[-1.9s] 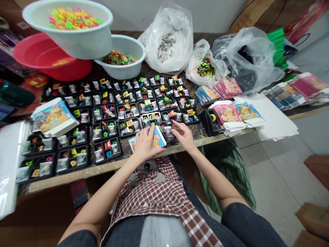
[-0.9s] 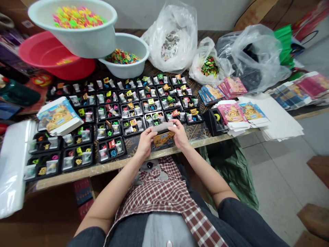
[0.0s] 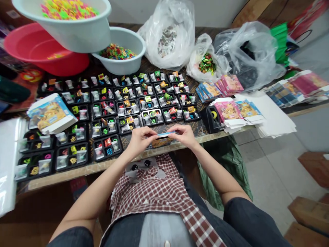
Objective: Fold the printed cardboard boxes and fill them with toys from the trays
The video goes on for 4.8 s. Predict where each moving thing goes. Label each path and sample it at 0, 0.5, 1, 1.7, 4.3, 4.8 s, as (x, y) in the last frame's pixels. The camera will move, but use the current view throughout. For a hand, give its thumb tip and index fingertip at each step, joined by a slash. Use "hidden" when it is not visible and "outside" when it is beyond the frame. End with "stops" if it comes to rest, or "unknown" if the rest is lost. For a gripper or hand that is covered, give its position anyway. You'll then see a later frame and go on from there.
blue printed cardboard box: (161, 139) (164, 138) (177, 133) (178, 130) (214, 87) (215, 87)
left hand: (159, 135)/(158, 138) (160, 138)/(159, 141) (166, 137)/(181, 132) (165, 135)/(177, 131) (43, 111)/(37, 114) (40, 121)/(18, 118)
right hand: (166, 135)/(167, 134) (169, 137)/(168, 139) (221, 125)/(221, 124) (221, 129)/(222, 133) (196, 84)/(206, 82) (180, 108)/(182, 94)

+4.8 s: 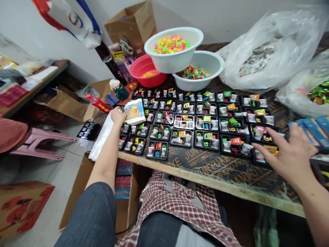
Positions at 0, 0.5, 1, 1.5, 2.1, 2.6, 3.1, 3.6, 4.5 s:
blue printed cardboard box: (134, 111) (133, 111) (211, 163) (213, 163) (217, 167) (220, 171) (216, 170) (219, 168) (230, 173)
left hand: (129, 113)/(121, 108) (133, 112)/(128, 109) (206, 171)/(203, 166) (217, 174)/(220, 159) (212, 156)/(210, 157) (215, 162)/(213, 163) (207, 168)/(211, 167) (206, 167)/(211, 169) (221, 170)/(228, 171)
right hand: (257, 143)/(265, 125) (245, 162)/(244, 149) (213, 157)/(219, 157) (229, 169)/(234, 146) (235, 166)/(224, 158) (237, 168)/(230, 167) (226, 171)/(226, 169) (303, 187)/(310, 178) outside

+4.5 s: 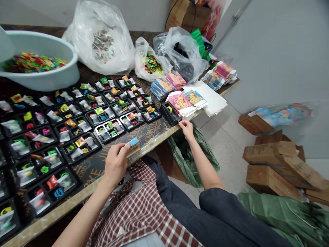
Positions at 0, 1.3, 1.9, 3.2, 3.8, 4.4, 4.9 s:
blue printed cardboard box: (132, 146) (124, 148) (115, 161) (124, 151) (119, 151) stops
black plastic tray of toys: (151, 114) (151, 114) (151, 115) (141, 143) hidden hidden hidden
left hand: (125, 150)/(130, 146) (115, 148)/(111, 143) (129, 166)/(129, 146) (140, 158)/(128, 135) (137, 152)/(120, 133) (104, 145)/(111, 146) (105, 149)/(104, 148)
right hand: (179, 122)/(180, 124) (138, 151)/(139, 143) (146, 136)/(136, 118) (140, 152)/(119, 135) (127, 140)/(124, 134) (116, 135)/(117, 134) (124, 139)/(121, 136)

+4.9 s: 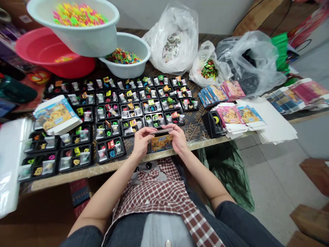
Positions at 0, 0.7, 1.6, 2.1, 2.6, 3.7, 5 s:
blue printed cardboard box: (161, 141) (164, 141) (175, 140) (173, 136) (173, 137) (177, 148) (219, 88)
left hand: (155, 135)/(154, 133) (159, 138)/(157, 140) (165, 141)/(179, 138) (164, 138)/(177, 133) (165, 139)/(178, 134) (174, 151)/(177, 148) unknown
right hand: (169, 132)/(167, 128) (168, 133)/(169, 135) (222, 131)/(221, 130) (226, 135)/(226, 137) (223, 137)/(220, 138) (181, 140)/(174, 152) (213, 92)/(222, 84)

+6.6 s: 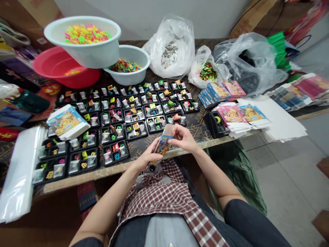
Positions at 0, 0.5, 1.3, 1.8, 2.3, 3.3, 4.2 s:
blue printed cardboard box: (164, 142) (166, 136) (165, 137) (165, 137) (181, 137) (180, 138) (178, 140)
left hand: (163, 154)/(167, 139) (163, 142)/(161, 140) (161, 133)/(160, 133) (160, 140)/(161, 139) (168, 137)/(176, 132) (168, 139)/(177, 134) (168, 142)/(175, 139)
right hand: (165, 141)/(172, 136) (167, 139)/(169, 135) (172, 131)/(172, 132) (172, 136)/(171, 135) (221, 128)/(222, 124) (226, 135)/(226, 138) (181, 136)/(172, 143)

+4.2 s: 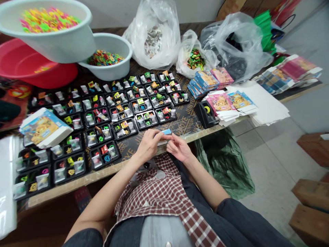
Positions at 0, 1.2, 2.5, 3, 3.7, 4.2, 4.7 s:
blue printed cardboard box: (163, 137) (151, 147) (152, 144) (150, 140) (153, 137) stops
black plastic tray of toys: (166, 114) (165, 115) (168, 140) hidden hidden hidden hidden
left hand: (158, 139)/(164, 135) (160, 156)/(161, 136) (159, 153)/(156, 130) (161, 148)/(153, 125) (145, 133)/(146, 133) (150, 129)/(147, 128) (145, 135)/(145, 133)
right hand: (170, 131)/(162, 139) (169, 129)/(163, 109) (166, 148)/(153, 128) (160, 134)/(160, 132) (154, 127)/(156, 118) (160, 129)/(157, 122) (161, 131)/(156, 127)

